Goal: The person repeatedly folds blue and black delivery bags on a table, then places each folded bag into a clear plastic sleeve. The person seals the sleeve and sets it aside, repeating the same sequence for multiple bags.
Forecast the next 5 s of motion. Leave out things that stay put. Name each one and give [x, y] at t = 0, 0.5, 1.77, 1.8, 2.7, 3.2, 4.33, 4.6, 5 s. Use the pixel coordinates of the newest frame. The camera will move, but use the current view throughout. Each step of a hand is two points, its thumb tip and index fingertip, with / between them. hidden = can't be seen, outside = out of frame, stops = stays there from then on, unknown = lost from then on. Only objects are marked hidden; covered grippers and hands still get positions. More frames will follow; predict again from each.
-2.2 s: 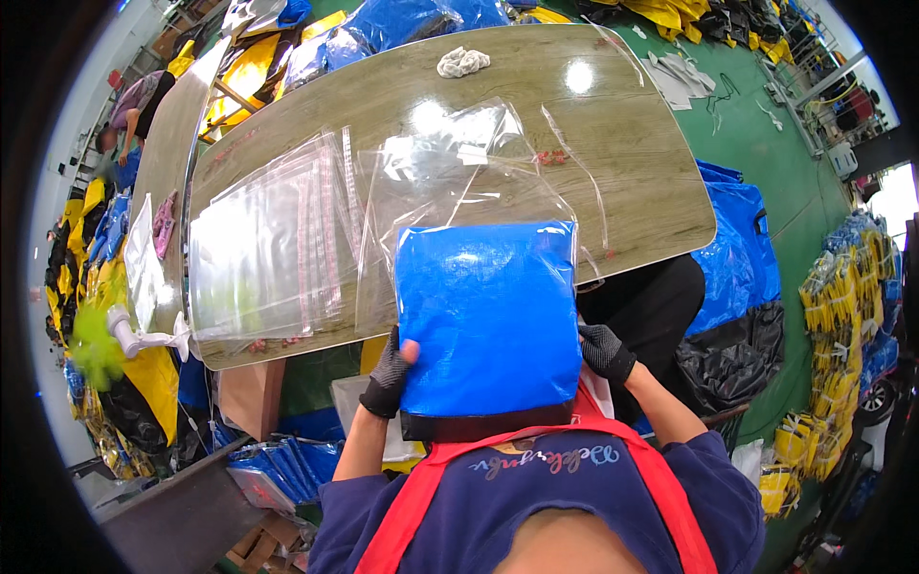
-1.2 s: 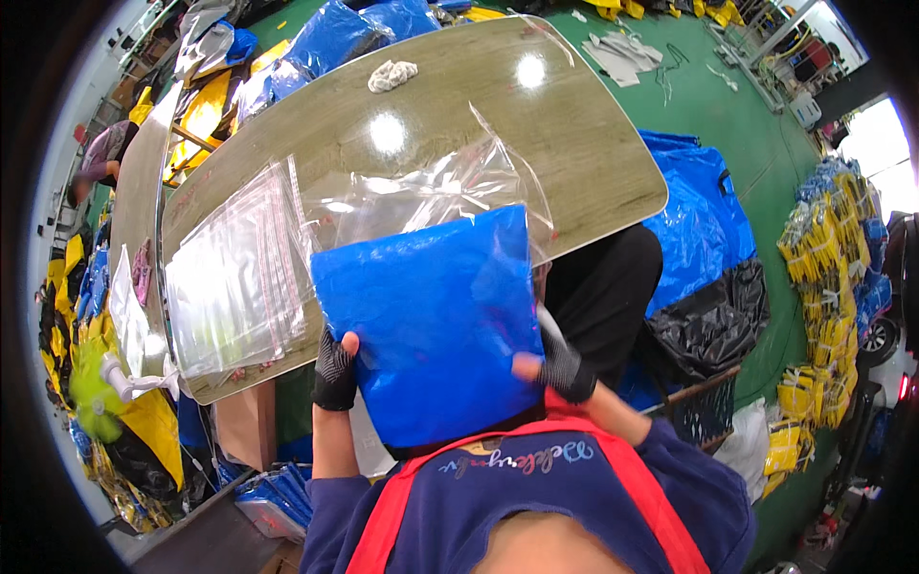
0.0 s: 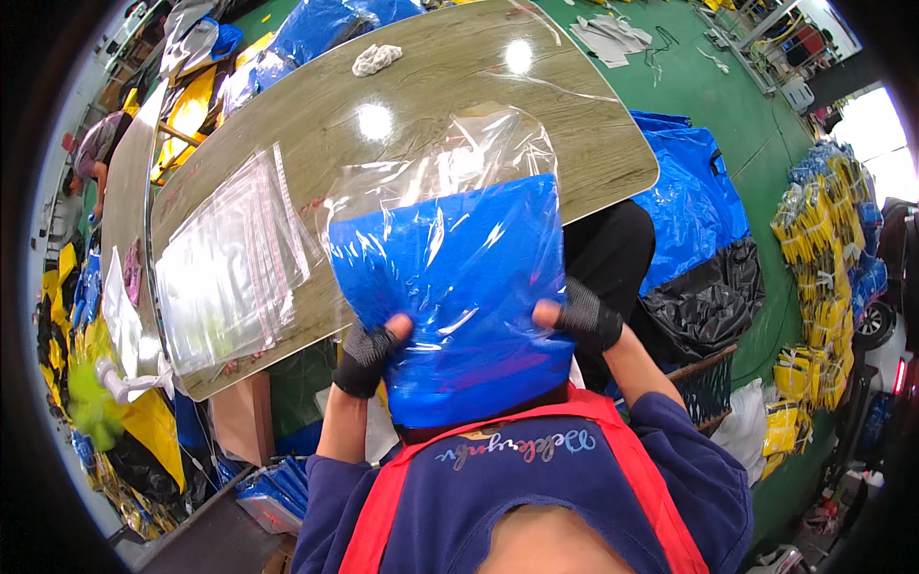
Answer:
folded blue and black delivery bag: [459, 301] [442, 302] [473, 200] [468, 205] [452, 296] [426, 281] [476, 113] [478, 35] [474, 216]
clear plastic sleeve: [448, 244] [433, 265] [376, 137] [370, 138] [423, 251] [416, 241] [463, 162] [466, 90] [460, 180]
left hand: [398, 328]/[397, 290] [407, 380]/[396, 337] [503, 252]/[539, 185] [512, 252]/[545, 190] [399, 366]/[394, 317] [410, 386]/[404, 333] [294, 118]/[330, 99] [114, 91]/[173, 32] unknown
right hand: [535, 297]/[515, 265] [522, 356]/[520, 323] [513, 254]/[540, 196] [516, 251]/[535, 197] [533, 233]/[496, 229] [536, 340]/[536, 304] [621, 70]/[603, 60] outside unknown

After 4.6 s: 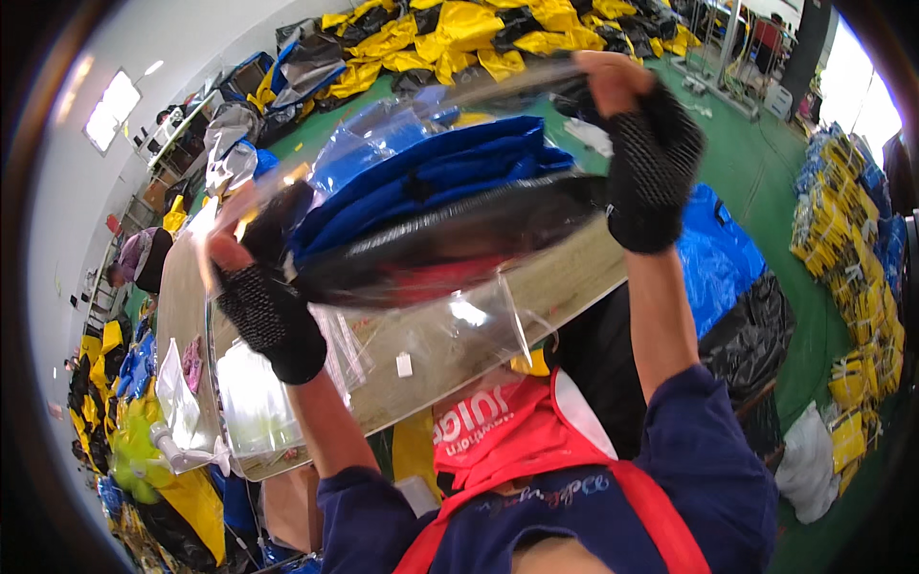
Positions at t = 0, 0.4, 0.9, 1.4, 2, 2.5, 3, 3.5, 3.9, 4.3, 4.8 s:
folded blue and black delivery bag: [438, 212] [439, 306] [481, 371] [476, 358] [470, 351] [476, 352] [488, 387] [430, 323] hidden hidden hidden
clear plastic sleeve: [438, 244] [431, 291] [467, 345] [467, 330] [462, 331] [476, 349] [483, 381] [428, 313] hidden hidden hidden
blue and black delivery bag with handles: [725, 273] [725, 273] [725, 273] [725, 273] [725, 273] [725, 273] [725, 273] [725, 273] [725, 273] [725, 273] [698, 280]
clear plastic sleeve: hidden hidden hidden hidden hidden hidden [289, 371] [289, 371] [315, 347] [319, 344] [340, 346]
left hand: [237, 228]/[261, 191] [190, 273]/[245, 253] [373, 256]/[394, 259] [377, 271]/[394, 270] [346, 273]/[362, 269] [369, 355]/[386, 344] [391, 364]/[379, 344] [403, 375]/[393, 358] [303, 337]/[303, 334] [278, 341]/[265, 318] [316, 350]/[294, 332]
right hand: [589, 78]/[571, 63] [641, 69]/[604, 72] [431, 235]/[430, 230] [432, 186]/[434, 182] [493, 203]/[486, 212] [544, 290]/[535, 285] [473, 313]/[468, 296] [436, 258]/[423, 256] [590, 160]/[581, 163] [627, 319]/[633, 311] [652, 275]/[657, 284]

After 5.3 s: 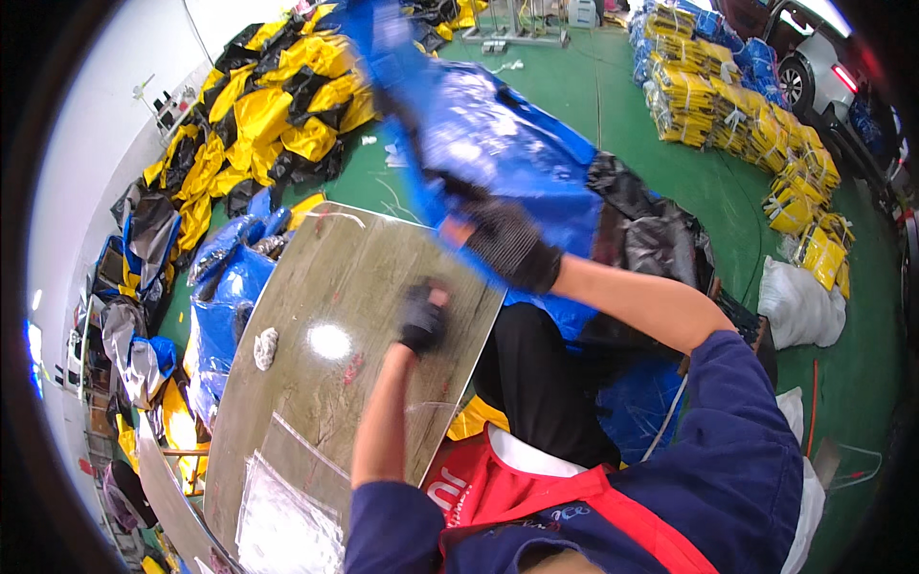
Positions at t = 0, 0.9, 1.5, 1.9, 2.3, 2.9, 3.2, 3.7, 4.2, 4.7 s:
blue and black delivery bag with handles: [524, 179] [376, 395] [308, 387] [339, 381] [363, 442] [396, 445] [400, 449] [403, 440] [353, 431] [361, 426]
left hand: [427, 303]/[424, 296] [242, 505]/[231, 507] [374, 392]/[339, 368] [426, 383]/[393, 342] [360, 438]/[338, 412] [321, 549]/[290, 513] [383, 544]/[351, 518] [414, 482]/[393, 441] [436, 462]/[425, 423] [296, 571]/[290, 553]
right hand: [448, 238]/[443, 215] [471, 289]/[476, 277] [455, 191]/[451, 152] [298, 208]/[296, 194] [555, 360]/[521, 375] [484, 284]/[462, 238] [453, 276]/[450, 237] [508, 443]/[475, 416] [373, 347]/[379, 329] [396, 310]/[405, 300]

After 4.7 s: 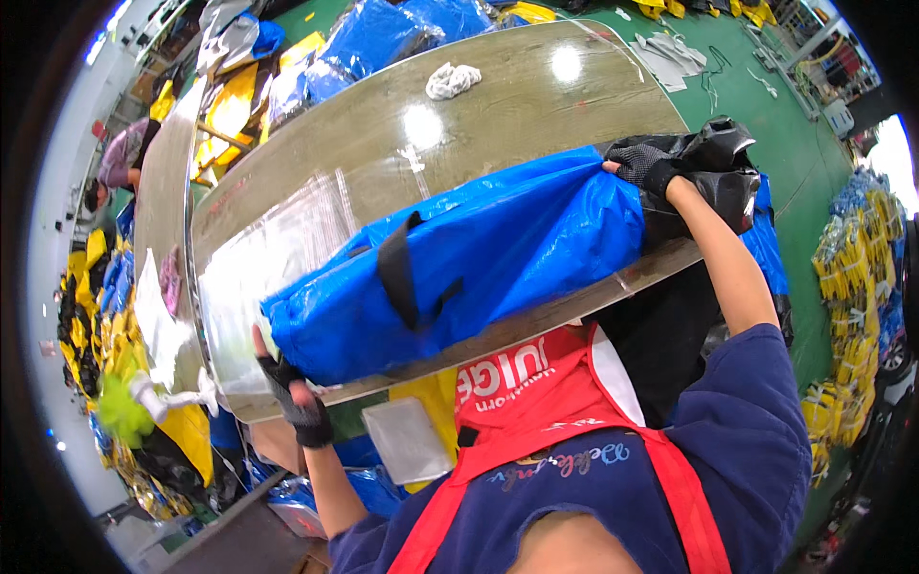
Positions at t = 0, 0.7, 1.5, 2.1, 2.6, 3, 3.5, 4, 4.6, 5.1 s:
blue and black delivery bag with handles: [503, 244] [548, 224] [567, 213] [473, 245] [469, 265] [451, 267] [550, 235] [571, 236] [568, 271] [570, 211]
left hand: [272, 363]/[276, 333] [487, 258]/[467, 211] [622, 227]/[618, 174] [528, 230]/[528, 197] [304, 297]/[305, 298] [299, 329]/[304, 288] [611, 213]/[587, 159] [593, 190]/[605, 156] [596, 197]/[603, 184] [514, 205]/[491, 198]
right hand: [600, 165]/[605, 163] [672, 205]/[686, 149] [740, 207]/[749, 198] [598, 250]/[574, 224] [486, 251]/[497, 204] [447, 271]/[440, 225] [486, 311]/[483, 282] [602, 235]/[603, 193] [624, 298]/[616, 269] [632, 235]/[618, 215]

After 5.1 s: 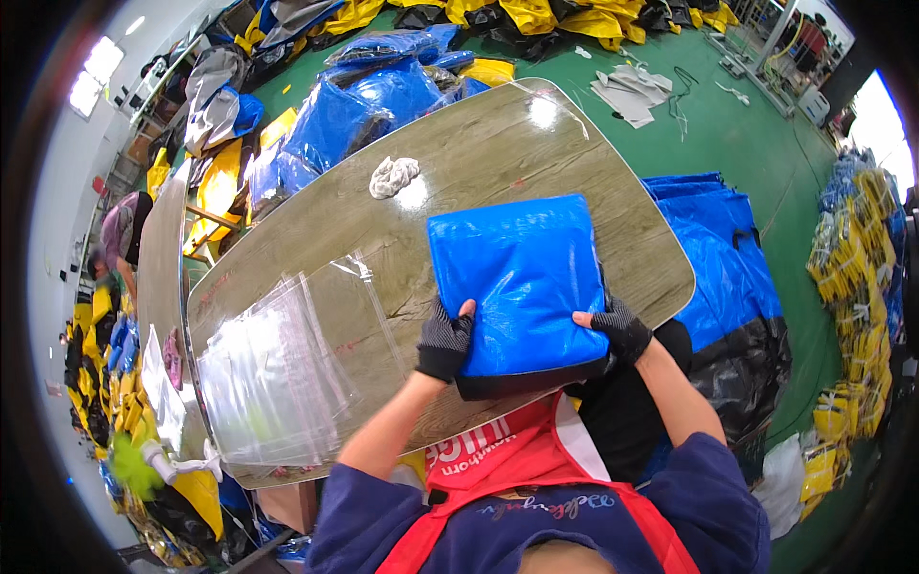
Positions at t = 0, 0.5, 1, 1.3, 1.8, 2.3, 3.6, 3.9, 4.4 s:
blue and black delivery bag with handles: [517, 294] [535, 286] [507, 352] [498, 376] [440, 444] [447, 442] [456, 437] [452, 442] [482, 430]
clear plastic sleeve: [304, 359] [315, 359] [301, 376] [310, 375] [310, 358] [391, 308] [402, 310] [406, 307] [436, 320]
left hand: [462, 294]/[445, 286] [387, 267]/[358, 251] [395, 378]/[384, 353] [364, 368]/[365, 346] [386, 423]/[368, 392] [357, 407]/[354, 388] [400, 455]/[405, 454] [386, 462]/[377, 448] [408, 434]/[411, 407]
right hand: [577, 314]/[569, 290] [594, 309]/[592, 289] [580, 326]/[567, 302] [560, 360]/[552, 341] [419, 333]/[430, 327] [479, 356]/[481, 344] [502, 339]/[504, 332] [408, 168]/[410, 165] [533, 420]/[532, 367]

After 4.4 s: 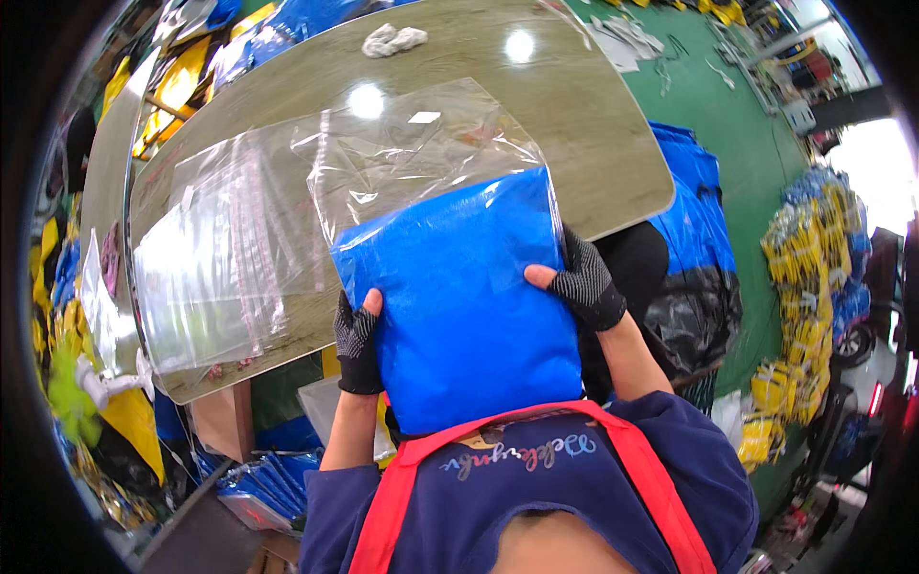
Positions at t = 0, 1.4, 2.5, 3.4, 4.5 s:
blue and black delivery bag with handles: [462, 301] [469, 314] [480, 333] [440, 213] [527, 51]
clear plastic sleeve: [424, 172] [465, 230] [477, 274] [400, 189] [523, 21]
left hand: [375, 302]/[375, 279] [368, 329]/[378, 303] [374, 295]/[395, 287] [415, 312]/[399, 281] [518, 197]/[473, 141]
right hand: [528, 284]/[522, 236] [545, 308]/[523, 275] [570, 262]/[554, 256] [570, 317]/[570, 237] [641, 191]/[595, 144]

